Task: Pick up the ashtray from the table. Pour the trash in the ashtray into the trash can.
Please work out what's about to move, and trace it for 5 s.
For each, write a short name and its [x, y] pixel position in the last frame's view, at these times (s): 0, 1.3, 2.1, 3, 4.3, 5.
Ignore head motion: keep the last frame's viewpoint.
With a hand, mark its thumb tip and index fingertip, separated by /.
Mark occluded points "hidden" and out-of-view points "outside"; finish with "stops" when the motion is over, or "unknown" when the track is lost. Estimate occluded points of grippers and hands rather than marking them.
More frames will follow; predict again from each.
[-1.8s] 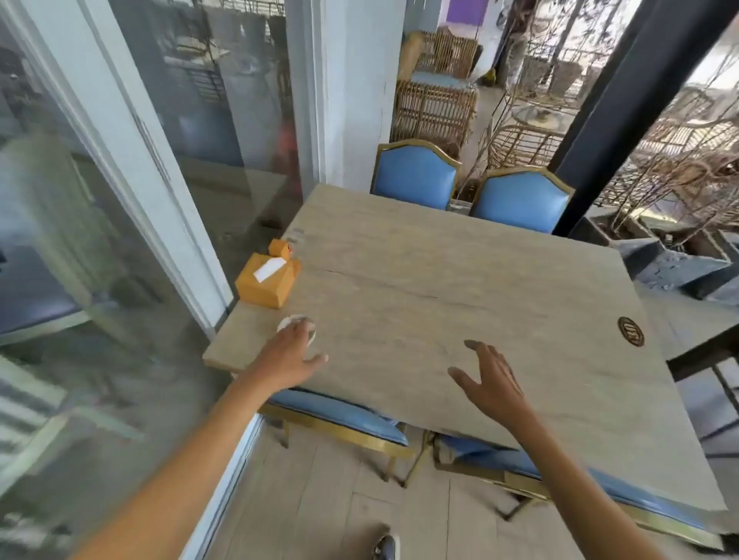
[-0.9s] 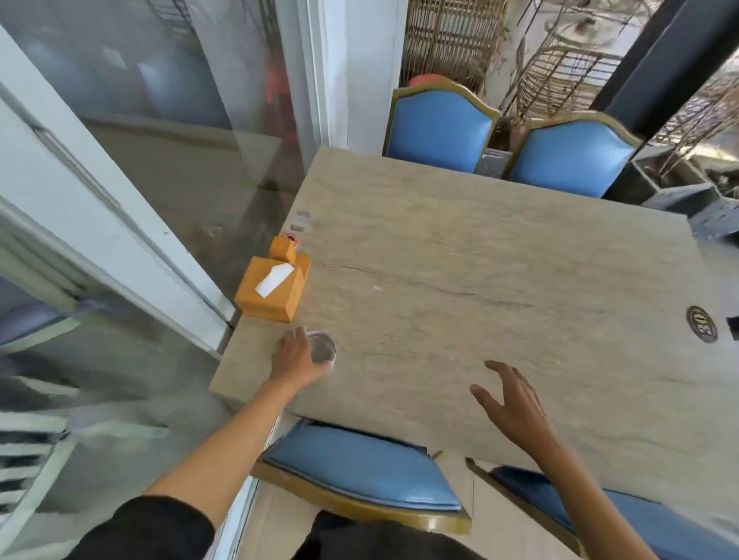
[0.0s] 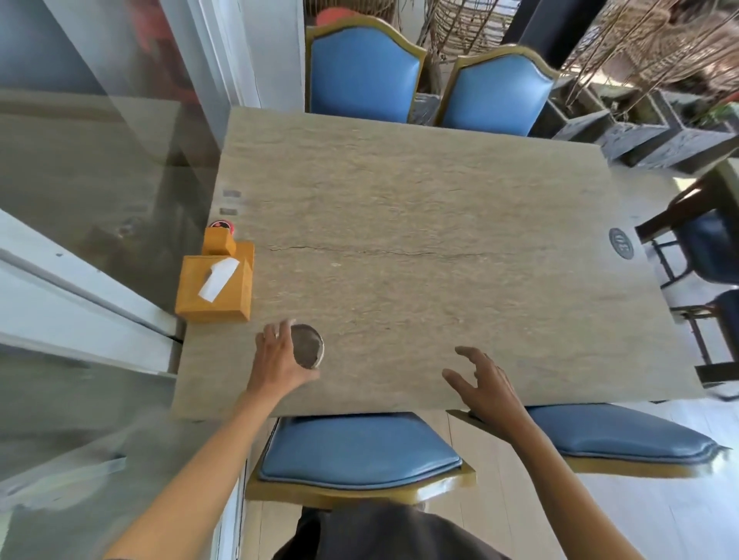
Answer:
round clear glass ashtray: [304, 346] outside outside outside [688, 291] [631, 312]
left hand: [320, 378]/[293, 326] outside outside outside [647, 315]/[636, 319] [584, 320]/[575, 322]
right hand: [444, 371]/[456, 350] outside outside outside [697, 277]/[677, 285] [633, 300]/[623, 307]

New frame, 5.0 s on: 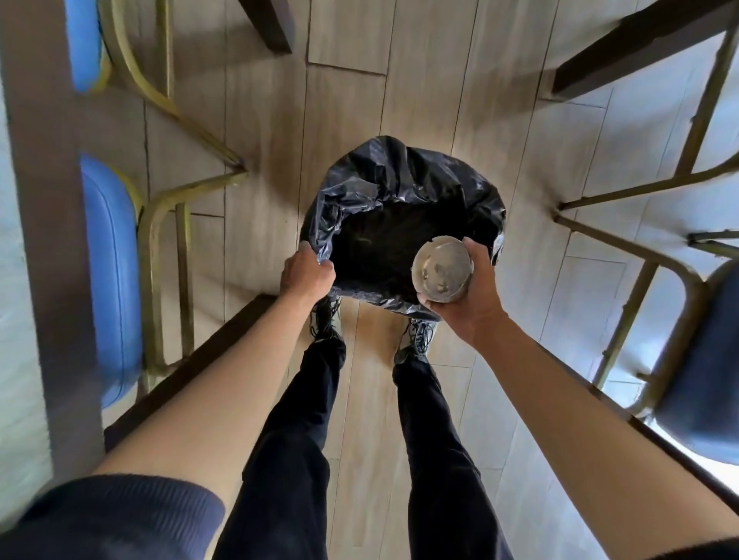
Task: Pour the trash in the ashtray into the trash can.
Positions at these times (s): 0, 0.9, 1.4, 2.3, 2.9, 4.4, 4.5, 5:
round clear glass ashtray: [442, 269] [442, 258] [442, 263] [425, 259] [409, 277] [415, 265] [424, 258] [454, 281]
left hand: [322, 262]/[310, 258] [312, 267]/[310, 269] [314, 269]/[312, 272] [315, 267]/[312, 267] [315, 271]/[313, 272] [317, 273]/[316, 274] [315, 275]/[317, 275] [329, 284]/[311, 274]
right hand: [457, 243]/[429, 254] [441, 224]/[430, 247] [436, 239]/[451, 243] [393, 269]/[443, 240] [385, 293]/[417, 253] [390, 275]/[427, 244] [400, 257]/[434, 239] [476, 265]/[451, 260]

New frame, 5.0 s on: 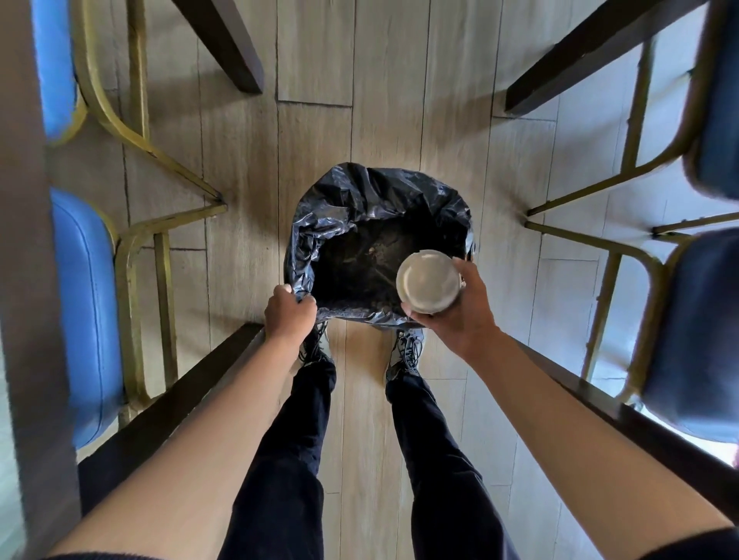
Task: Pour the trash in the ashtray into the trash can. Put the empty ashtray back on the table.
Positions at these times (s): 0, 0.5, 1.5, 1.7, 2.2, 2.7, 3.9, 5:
round clear glass ashtray: [428, 282] [455, 325] hidden hidden hidden hidden hidden hidden
left hand: [308, 297]/[291, 290] [340, 334]/[339, 330] unknown
right hand: [446, 263]/[424, 263] [495, 298]/[454, 307] unknown

